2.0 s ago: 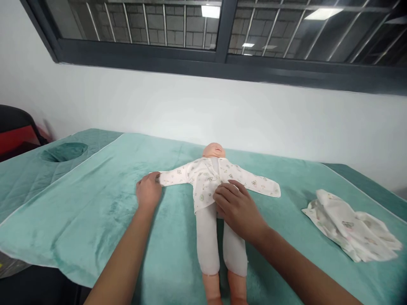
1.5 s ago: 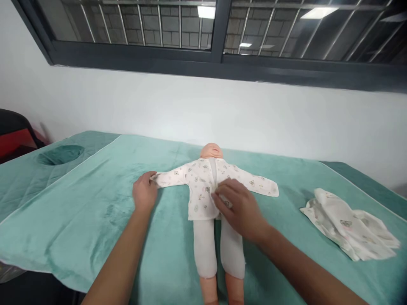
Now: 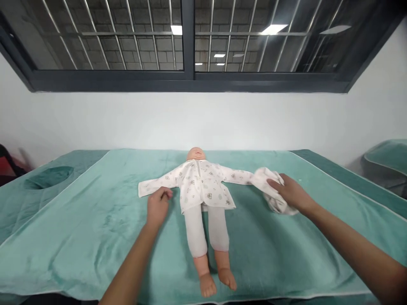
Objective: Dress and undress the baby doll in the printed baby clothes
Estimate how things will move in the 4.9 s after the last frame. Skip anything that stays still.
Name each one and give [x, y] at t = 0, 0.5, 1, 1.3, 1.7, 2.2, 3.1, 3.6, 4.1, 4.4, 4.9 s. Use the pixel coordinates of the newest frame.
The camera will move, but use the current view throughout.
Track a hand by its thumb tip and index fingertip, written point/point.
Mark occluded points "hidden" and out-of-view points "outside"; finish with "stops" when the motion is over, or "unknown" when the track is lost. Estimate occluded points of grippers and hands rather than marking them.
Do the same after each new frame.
printed baby pants: [272, 190] [210, 192] [201, 227] [211, 248] [204, 237] [223, 257] [201, 249] [200, 238] [198, 227] [218, 243] [212, 250]
left hand: [166, 196]/[173, 194] [205, 198]/[200, 178] [170, 186]/[169, 172] [186, 182]/[188, 167] [156, 170]/[159, 152] [200, 164]/[192, 164] [206, 192]/[203, 195] [199, 182]/[203, 173] [198, 186]/[197, 177] [214, 224]/[216, 207] [208, 217]/[212, 210]
right hand: [270, 180]/[273, 183] [220, 163]/[205, 169] unknown

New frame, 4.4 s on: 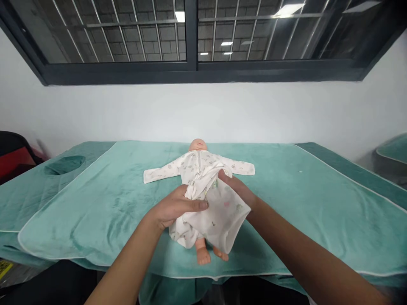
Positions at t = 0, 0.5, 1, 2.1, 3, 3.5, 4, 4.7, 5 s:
printed baby pants: [210, 212] [206, 221] [217, 265] [216, 227] [203, 219] [203, 220] [199, 222] [197, 223] [196, 227]
baby doll: [199, 165] [199, 165] [199, 165] [208, 191] [202, 181] stops
left hand: [209, 201]/[213, 189] [205, 196]/[209, 192] [221, 243]/[226, 240] [208, 215]/[211, 213] [205, 186]/[202, 192] [203, 197]/[204, 199] [200, 194]/[203, 194] [196, 188]/[201, 188] [203, 207]/[204, 201]
right hand: [220, 166]/[201, 172] [220, 206]/[213, 206] [226, 256]/[216, 247] [229, 217]/[225, 215] [224, 209]/[217, 194] [211, 187]/[215, 189] [201, 191]/[196, 191] [198, 211]/[193, 208] [201, 200]/[193, 198]

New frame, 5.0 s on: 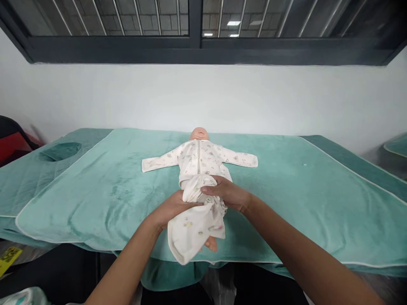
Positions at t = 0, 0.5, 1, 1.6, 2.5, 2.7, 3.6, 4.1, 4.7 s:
printed baby pants: [196, 219] [199, 218] [196, 219] [192, 254] [196, 252] [197, 246] [193, 218] stops
printed baby shirt: [201, 159] [201, 159] [201, 159] [201, 159] [201, 159] [201, 159] [201, 159] [199, 159] [223, 168]
baby doll: [201, 171] [201, 171] [201, 171] [201, 171] [199, 184] [199, 184] [198, 176] stops
left hand: [203, 198]/[205, 192] [200, 196]/[206, 194] [196, 191]/[202, 190] [180, 239]/[183, 238] [182, 238]/[185, 239] [185, 229]/[184, 225] [177, 178]/[173, 191] [186, 184]/[183, 172] unknown
right hand: [202, 191]/[193, 189] [203, 200]/[193, 193] [199, 211]/[192, 205] [190, 235]/[201, 221] [193, 237]/[202, 226] [196, 233]/[203, 222] [198, 206]/[204, 204] [203, 187]/[204, 181] [260, 176]/[262, 180]

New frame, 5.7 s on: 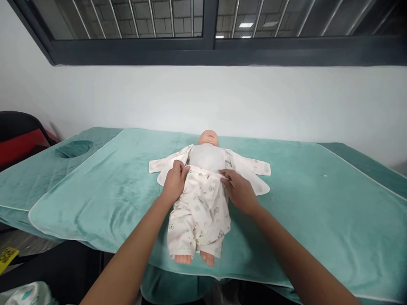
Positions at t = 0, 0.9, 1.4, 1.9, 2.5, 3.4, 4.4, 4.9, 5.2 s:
printed baby pants: [199, 210] [205, 207] [205, 207] [206, 209] [207, 211] [209, 211] stops
left hand: [188, 167]/[184, 171] [200, 166]/[195, 170] [191, 159]/[187, 162] [190, 169]/[191, 167] [188, 181]/[192, 174] [194, 178]/[196, 179] stops
right hand: [224, 177]/[225, 179] [217, 164]/[211, 160] [213, 156]/[217, 158] [226, 166]/[228, 172] [229, 182]/[223, 180] [228, 187]/[221, 182] [225, 182]/[219, 177] [228, 181]/[223, 177] [228, 180]/[225, 178]

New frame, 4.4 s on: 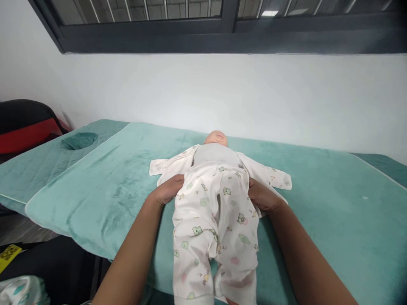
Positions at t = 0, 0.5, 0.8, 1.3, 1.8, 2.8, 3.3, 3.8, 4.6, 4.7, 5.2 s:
left hand: [198, 192]/[199, 190] [197, 190]/[198, 189] [197, 189]/[199, 187] [193, 190]/[197, 181] [191, 189]/[192, 183] [191, 188]/[189, 183] [194, 182]/[190, 179] [198, 176]/[194, 174] [193, 180]/[194, 178] stops
right hand: [235, 197]/[228, 189] [238, 196]/[232, 189] [238, 194]/[234, 190] [239, 195]/[233, 190] [242, 192]/[242, 194] [240, 188]/[235, 183] [238, 188]/[235, 187] [236, 189]/[239, 190] [243, 175]/[238, 181] [241, 174]/[240, 183] [239, 183]/[234, 175]

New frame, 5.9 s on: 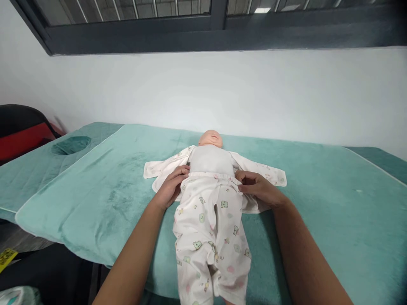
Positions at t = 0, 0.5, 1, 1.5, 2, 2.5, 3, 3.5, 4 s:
printed baby pants: [211, 233] [211, 233] [211, 234] [208, 218] [208, 219] [208, 219] [209, 220] [211, 218] [212, 218]
left hand: [189, 176]/[189, 179] [190, 176]/[189, 179] [194, 182]/[189, 182] [188, 156]/[184, 160] [189, 163]/[186, 161] [190, 164]/[189, 161] [188, 178]/[191, 173] [193, 181]/[198, 176] [197, 168]/[198, 161]
right hand: [237, 187]/[243, 187] [236, 175]/[240, 179] [233, 180]/[236, 181] [224, 159]/[229, 162] [223, 160]/[228, 162] [226, 159]/[229, 167] [231, 176]/[232, 179] [231, 177]/[228, 174] [231, 171]/[238, 173]

